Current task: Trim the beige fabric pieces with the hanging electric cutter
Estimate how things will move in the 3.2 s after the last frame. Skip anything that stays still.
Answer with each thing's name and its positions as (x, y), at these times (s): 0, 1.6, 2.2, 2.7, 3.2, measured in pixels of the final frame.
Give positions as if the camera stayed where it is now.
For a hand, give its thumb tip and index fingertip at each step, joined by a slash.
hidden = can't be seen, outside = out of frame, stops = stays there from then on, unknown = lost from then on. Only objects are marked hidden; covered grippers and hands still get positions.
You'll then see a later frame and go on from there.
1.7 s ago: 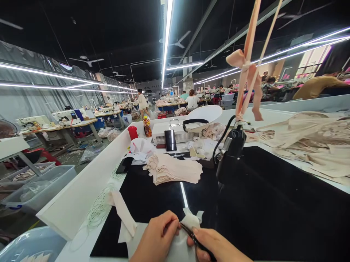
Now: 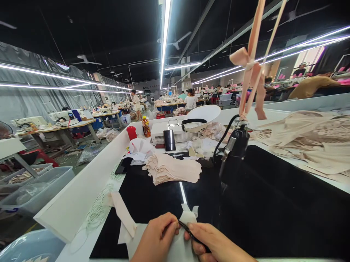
teal thread snips: (195, 238) (258, 208) (267, 212) stops
pale beige fabric piece: (179, 244) (182, 240) (194, 242) (194, 236) (191, 223)
left hand: (177, 220)/(176, 236) (172, 229)/(174, 226) (195, 216)/(184, 231) (200, 217)/(187, 231) (182, 222)/(176, 229)
right hand: (182, 221)/(186, 238) (255, 214)/(245, 199) (208, 257)/outside unknown

